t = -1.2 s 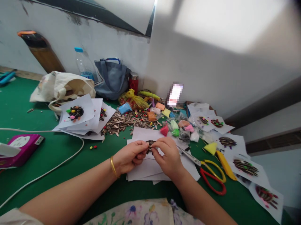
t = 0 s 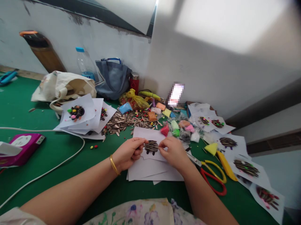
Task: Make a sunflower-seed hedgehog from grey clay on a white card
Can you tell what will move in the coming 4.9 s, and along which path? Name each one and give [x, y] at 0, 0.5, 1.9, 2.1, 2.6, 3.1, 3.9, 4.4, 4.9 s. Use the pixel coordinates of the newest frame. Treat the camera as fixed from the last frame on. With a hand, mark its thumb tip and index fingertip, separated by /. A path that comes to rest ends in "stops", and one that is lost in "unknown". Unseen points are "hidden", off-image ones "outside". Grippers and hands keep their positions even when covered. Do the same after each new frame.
handful of sunflower seeds: hidden [141, 148] [140, 161] [140, 162] [141, 160] [140, 154] [137, 147] [137, 148] [140, 151]
single sunflower seed: hidden hidden hidden hidden [149, 149] [151, 147] [156, 149] [155, 149] hidden
left hand: [146, 139]/[147, 142] [145, 139]/[147, 142] [143, 137]/[155, 144] [143, 137]/[154, 145] [150, 144]/[151, 148] [149, 144]/[146, 146] [144, 139]/[144, 140] [143, 138]/[143, 140] [137, 134]/[145, 137]
right hand: [161, 147]/[160, 149] [157, 147]/[157, 149] [145, 153]/[142, 149] [144, 155]/[142, 155] [152, 149]/[150, 148] [155, 147]/[154, 149] [159, 149]/[159, 152] [157, 149]/[158, 151] [154, 150]/[153, 148]

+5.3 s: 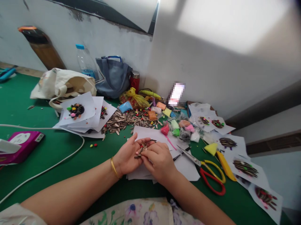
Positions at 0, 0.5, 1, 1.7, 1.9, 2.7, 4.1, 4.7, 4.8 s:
handful of sunflower seeds: [141, 151] [141, 153] [137, 149] [133, 145] [133, 144] [134, 144] hidden hidden hidden
single sunflower seed: hidden [138, 158] [150, 148] [161, 141] [159, 142] [157, 142] hidden hidden hidden
single sunflower seed: hidden hidden hidden hidden hidden hidden [139, 154] [149, 146] [150, 147]
left hand: [139, 134]/[149, 139] [141, 135]/[151, 141] [152, 145]/[147, 148] [139, 135]/[139, 137] [139, 135]/[139, 137] [139, 135]/[140, 137] [139, 133]/[151, 138] [151, 143]/[146, 149] [152, 144]/[147, 150]
right hand: [143, 156]/[140, 155] [143, 155]/[140, 154] [154, 148]/[152, 148] [165, 141]/[164, 143] [163, 143]/[162, 144] [160, 143]/[159, 144] [143, 155]/[139, 154] [152, 149]/[150, 147] [153, 149]/[151, 148]

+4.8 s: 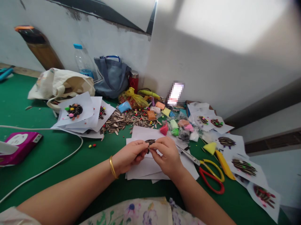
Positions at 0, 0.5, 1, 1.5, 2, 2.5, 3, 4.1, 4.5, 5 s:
handful of sunflower seeds: hidden hidden [138, 146] [138, 145] [142, 146] [143, 151] [144, 149] [139, 146] stops
single sunflower seed: [149, 147] [159, 143] [157, 142] [157, 143] hidden hidden hidden hidden hidden hidden
single sunflower seed: hidden hidden hidden hidden hidden hidden [143, 154] [160, 143] [158, 144] [157, 144]
left hand: [151, 144]/[146, 150] [145, 138]/[143, 144] [144, 138]/[143, 144] [140, 135]/[143, 139] [136, 131]/[148, 136] [148, 142]/[150, 146] [140, 134]/[153, 139] [143, 138]/[144, 140] stops
right hand: [152, 149]/[150, 148] [163, 142]/[163, 144] [160, 143]/[159, 144] [159, 143]/[160, 144] [149, 151]/[147, 148] [154, 146]/[151, 145] [145, 154]/[145, 151] [163, 142]/[163, 144] [160, 144]/[160, 147] [158, 145]/[159, 146]

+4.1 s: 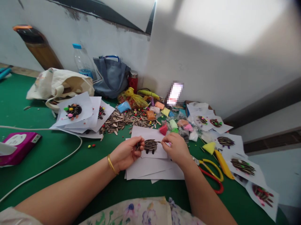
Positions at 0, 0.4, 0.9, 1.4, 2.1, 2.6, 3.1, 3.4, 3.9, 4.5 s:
handful of sunflower seeds: [138, 146] [138, 146] [138, 146] [139, 147] [144, 149] [142, 150] [139, 147] stops
single sunflower seed: hidden hidden hidden hidden [145, 149] [149, 145] [160, 141] [158, 146] stops
left hand: [142, 138]/[143, 140] [142, 138]/[142, 140] [142, 138]/[143, 140] [136, 132]/[146, 136] [142, 136]/[150, 140] [149, 145]/[147, 145] [146, 140]/[144, 141] [144, 139]/[143, 140] [142, 138]/[142, 139] [140, 137]/[144, 136]
right hand: [162, 142]/[163, 144] [160, 144]/[159, 147] [157, 144]/[158, 146] [155, 145]/[155, 145] [149, 149]/[146, 149] [152, 147]/[150, 146] [164, 141]/[163, 144] [161, 146]/[160, 148] [159, 146]/[158, 148] [159, 144]/[159, 145]

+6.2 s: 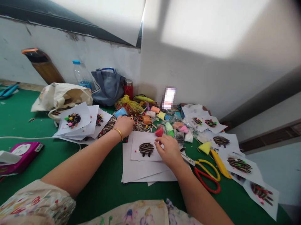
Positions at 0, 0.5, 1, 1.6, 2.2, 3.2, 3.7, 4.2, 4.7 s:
single sunflower seed: hidden hidden hidden [143, 134] [155, 146] [154, 151] stops
left hand: [133, 125]/[132, 127] [129, 123]/[129, 124] [131, 124]/[130, 125] [143, 134]/[141, 138] [145, 143]/[144, 145] [142, 141]/[142, 141] stops
right hand: [156, 142]/[155, 142] [156, 142]/[155, 143] [156, 142]/[155, 143] [150, 149]/[150, 143] [158, 147]/[155, 147] [159, 151]/[156, 153] [156, 152]/[154, 153] stops

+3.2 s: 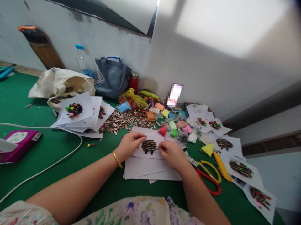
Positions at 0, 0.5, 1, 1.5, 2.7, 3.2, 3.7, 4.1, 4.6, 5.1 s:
left hand: [146, 138]/[146, 137] [146, 138]/[146, 138] [146, 138]/[147, 138] [146, 137]/[147, 138] [141, 133]/[141, 133] [141, 134]/[142, 133] [138, 131]/[139, 130] [139, 130]/[136, 134] [141, 131]/[135, 139] [144, 132]/[145, 131]
right hand: [162, 149]/[159, 151] [160, 150]/[157, 151] [159, 150]/[156, 151] [159, 150]/[157, 151] [158, 149]/[159, 150] [158, 148]/[156, 148] [160, 144]/[158, 144] [169, 138]/[164, 132] [161, 129]/[165, 130] [160, 131]/[160, 126]

